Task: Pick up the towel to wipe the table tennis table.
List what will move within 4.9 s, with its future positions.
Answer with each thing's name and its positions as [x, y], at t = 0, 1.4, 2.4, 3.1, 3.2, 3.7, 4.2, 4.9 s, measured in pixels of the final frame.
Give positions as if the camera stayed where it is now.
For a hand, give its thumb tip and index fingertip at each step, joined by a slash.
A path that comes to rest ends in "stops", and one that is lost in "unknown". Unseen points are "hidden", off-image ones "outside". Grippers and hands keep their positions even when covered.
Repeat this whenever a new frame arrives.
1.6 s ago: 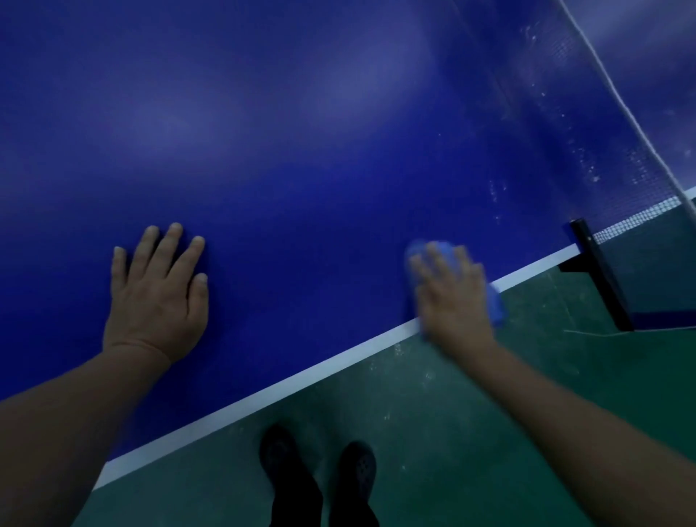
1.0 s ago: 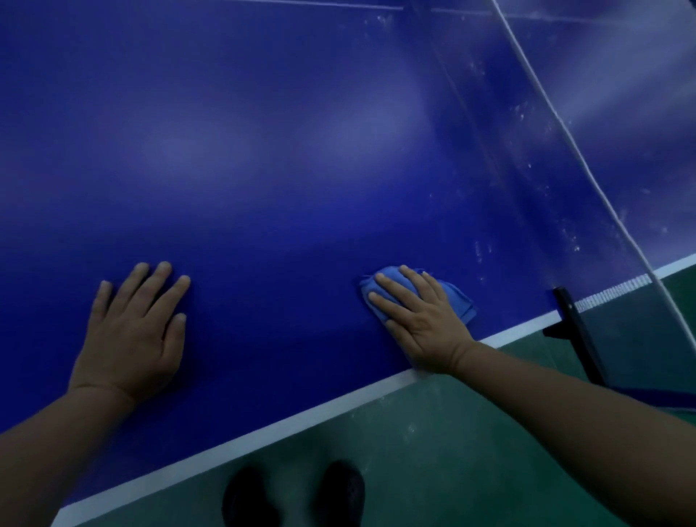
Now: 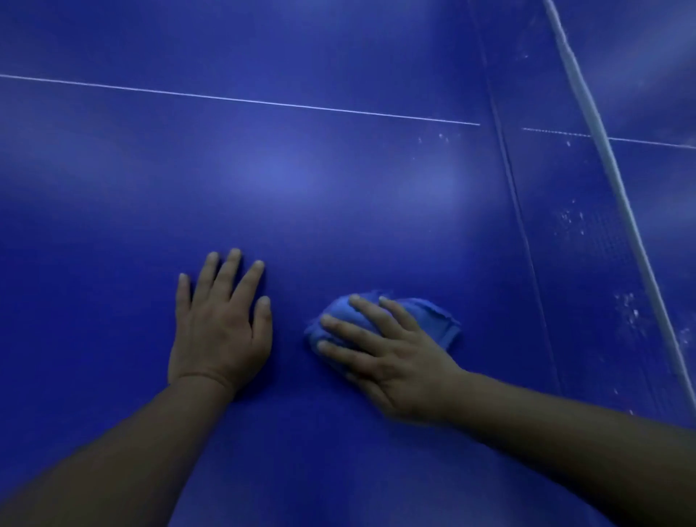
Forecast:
blue towel: [381, 329] [466, 161] [487, 233] [483, 208] [470, 186] [431, 191] [485, 202] [465, 419]
right hand: [349, 363]/[321, 335] [444, 141]/[465, 120] [472, 207]/[484, 199] [452, 195]/[461, 177] [440, 170]/[445, 156] [398, 183]/[394, 163] [451, 193]/[449, 171] [428, 453]/[401, 411]

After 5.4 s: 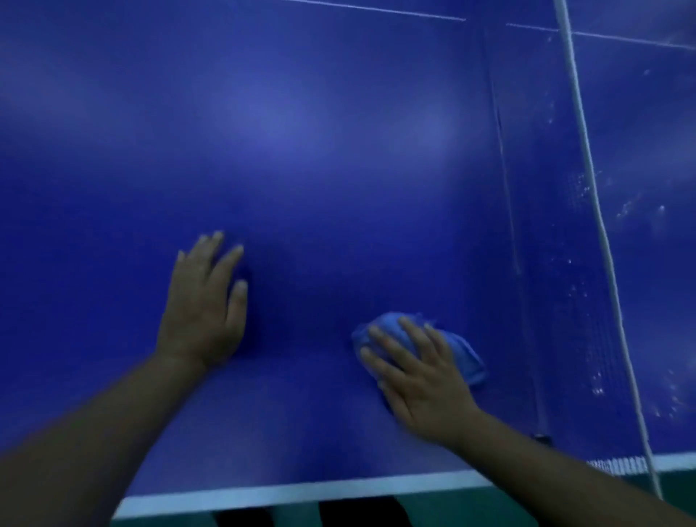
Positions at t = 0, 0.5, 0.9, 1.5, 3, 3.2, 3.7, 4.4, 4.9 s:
blue towel: [419, 350] [414, 381] [426, 352] [348, 455] [482, 438] [438, 310] [505, 379] [498, 499] [514, 526]
left hand: [240, 281]/[232, 252] [238, 379]/[231, 337] [239, 379]/[231, 337] [233, 383]/[229, 333] [310, 359]/[306, 314] [325, 353]/[324, 311] [324, 352]/[322, 309] [328, 354]/[326, 308] [330, 354]/[326, 309]
right hand: [381, 373]/[363, 342] [386, 415]/[359, 390] [385, 353]/[380, 317] [321, 490]/[288, 464] [458, 411]/[474, 382] [405, 288]/[422, 261] [488, 352]/[514, 330] [479, 488]/[505, 463] [487, 517]/[516, 482]

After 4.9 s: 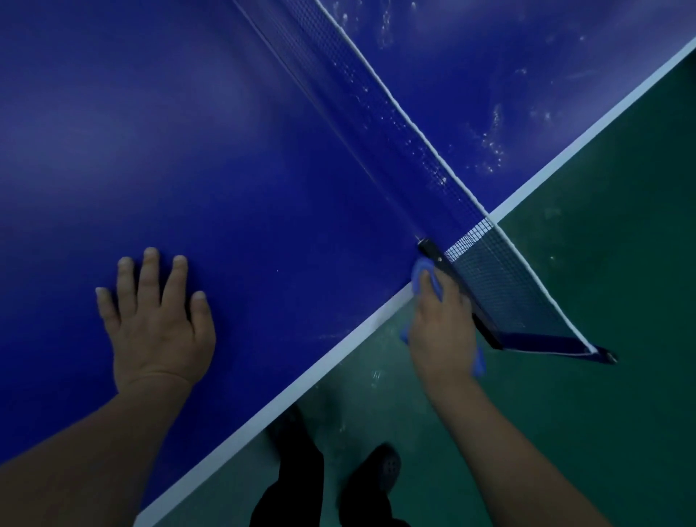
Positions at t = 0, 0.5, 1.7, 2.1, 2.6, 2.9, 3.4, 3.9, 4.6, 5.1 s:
blue towel: [440, 315] [337, 221] [305, 342] [423, 298] [501, 405] [637, 365] [650, 198] [431, 66] [403, 110] [449, 185]
left hand: [197, 292]/[174, 260] [190, 291]/[169, 257] [193, 298]/[175, 261] [199, 301]/[177, 262] [399, 397]/[379, 358] [588, 392]/[544, 350] outside/[692, 214] [518, 208]/[483, 208] [507, 262]/[475, 271] [517, 271]/[484, 286]
right hand: [421, 324]/[426, 285] [308, 217]/[305, 200] [270, 355]/[257, 335] [407, 283]/[409, 260] [481, 399]/[462, 378] [629, 362]/[600, 338] [651, 195]/[613, 176] [429, 63]/[408, 57] [395, 113]/[367, 95] [452, 201]/[417, 196]

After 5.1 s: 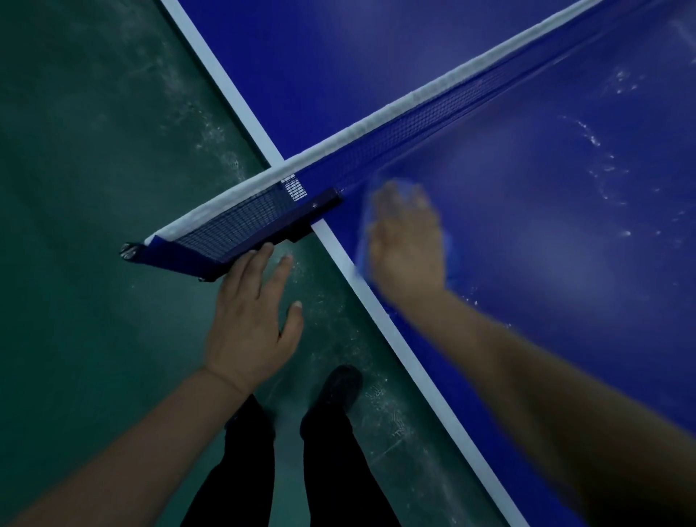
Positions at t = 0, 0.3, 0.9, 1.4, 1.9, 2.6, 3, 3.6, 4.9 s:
blue towel: [405, 234] [398, 237] [461, 274] [452, 291] [499, 311] [554, 447] [529, 468] [524, 477] [475, 364]
left hand: [293, 300]/[280, 259] [284, 300]/[267, 258] [297, 288]/[292, 253] [384, 230]/[387, 212] [407, 254]/[414, 226] [408, 255]/[419, 226] [409, 256]/[422, 231] stops
right hand: [383, 222]/[390, 198] [370, 225]/[373, 198] [452, 260]/[459, 235] [435, 275]/[441, 244] [483, 291]/[500, 268] [552, 423]/[577, 414] [531, 443]/[557, 432] [533, 452]/[568, 462] [445, 329]/[476, 316]

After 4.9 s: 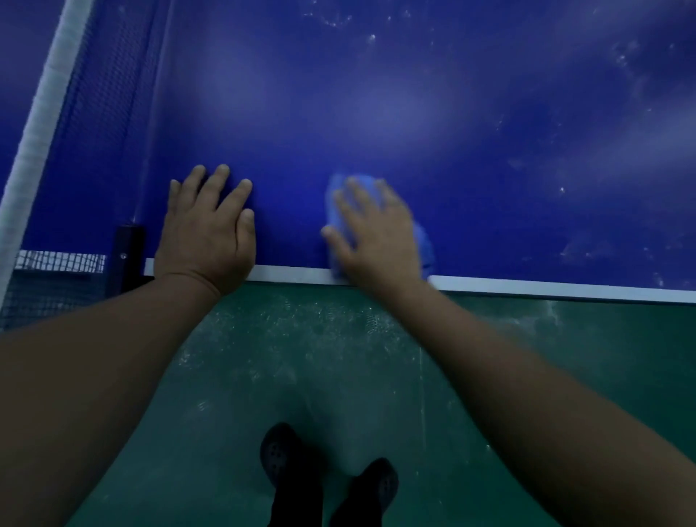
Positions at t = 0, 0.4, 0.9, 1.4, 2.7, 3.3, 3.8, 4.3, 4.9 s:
blue towel: [375, 226] [520, 261] [530, 263] [450, 209] [244, 131] outside outside [381, 11] [353, 32]
left hand: [245, 209]/[235, 180] [245, 210]/[236, 180] [248, 210]/[239, 180] [247, 208]/[238, 185] [222, 145]/[190, 123] [238, 137]/[207, 114] [238, 136]/[211, 118] [240, 130]/[210, 115] [240, 126]/[209, 114]
right hand: [331, 227]/[343, 196] [507, 239]/[520, 226] [516, 243]/[534, 226] [422, 195]/[429, 174] [229, 165]/[189, 151] [221, 2]/outside outside [352, 16]/[343, 8] [325, 41]/[303, 26]

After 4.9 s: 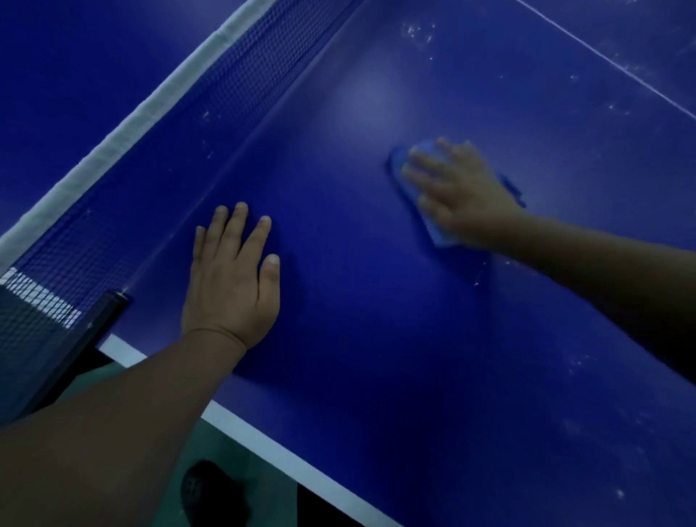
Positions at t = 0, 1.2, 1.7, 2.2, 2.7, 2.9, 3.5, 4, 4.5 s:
blue towel: [451, 193] [514, 232] [524, 151] [450, 112] [420, 45] [462, 21] [405, 48] outside [612, 98]
left hand: [269, 253]/[258, 215] [303, 221]/[288, 186] [348, 143]/[336, 115] [346, 150]/[334, 122] [345, 154]/[332, 124] [344, 155]/[331, 127] [343, 152]/[331, 130] [346, 142]/[330, 127] [343, 154]/[329, 128]
right hand: [415, 190]/[403, 163] [485, 216]/[491, 186] [495, 142]/[496, 122] [418, 114]/[410, 85] [396, 39]/[394, 25] outside [380, 48]/[370, 34] outside [598, 77]/[636, 68]

